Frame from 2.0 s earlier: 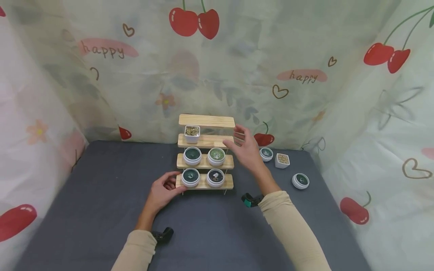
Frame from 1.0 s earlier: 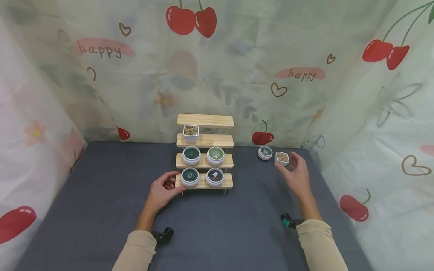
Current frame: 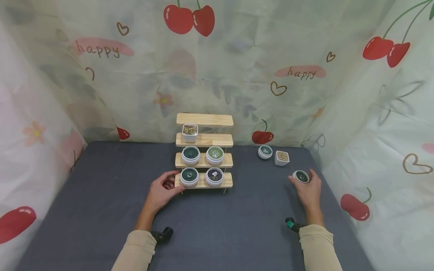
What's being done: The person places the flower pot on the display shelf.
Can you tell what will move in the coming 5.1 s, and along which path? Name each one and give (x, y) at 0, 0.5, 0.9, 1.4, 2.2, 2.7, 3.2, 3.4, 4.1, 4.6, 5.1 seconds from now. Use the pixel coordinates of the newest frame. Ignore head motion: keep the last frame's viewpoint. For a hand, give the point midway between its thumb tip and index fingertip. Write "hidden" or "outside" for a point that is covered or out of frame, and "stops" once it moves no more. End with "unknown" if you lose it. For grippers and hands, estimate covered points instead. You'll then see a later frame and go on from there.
round white pot with dark green top: (301, 178) (300, 178) (300, 177) (294, 166) (261, 145) (239, 136) (222, 132) (220, 132) (217, 134) stops
right hand: (298, 172) (300, 176) (298, 175) (292, 163) (260, 144) (240, 136) (224, 132) (221, 132) (217, 133) (220, 133) (243, 138)

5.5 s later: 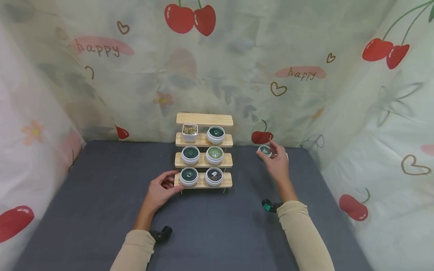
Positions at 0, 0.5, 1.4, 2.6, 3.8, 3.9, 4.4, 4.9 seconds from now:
square white pot with pebbles: (287, 157) (287, 157) (281, 158) (280, 151) (232, 114) (226, 110) (202, 108) (192, 110)
right hand: (262, 146) (276, 150) (279, 157) (280, 149) (236, 114) (231, 111) (208, 108) (198, 108)

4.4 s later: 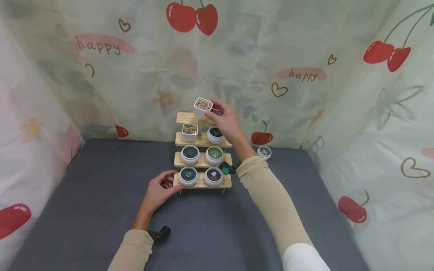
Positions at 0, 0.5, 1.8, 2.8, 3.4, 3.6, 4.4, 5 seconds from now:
square white pot with pebbles: (203, 108) (192, 110) stops
right hand: (209, 108) (199, 108) (221, 109) (260, 138) (264, 149) stops

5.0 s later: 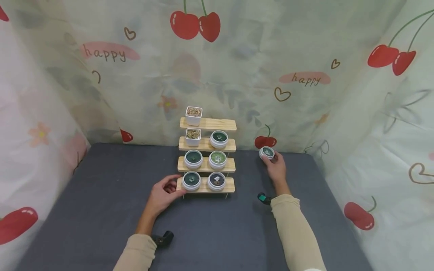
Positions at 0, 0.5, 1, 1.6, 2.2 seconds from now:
round white pot with teal top: (267, 154) (257, 139) (241, 121) (227, 116) (222, 116)
right hand: (267, 153) (257, 139) (243, 124) (229, 117) (223, 116)

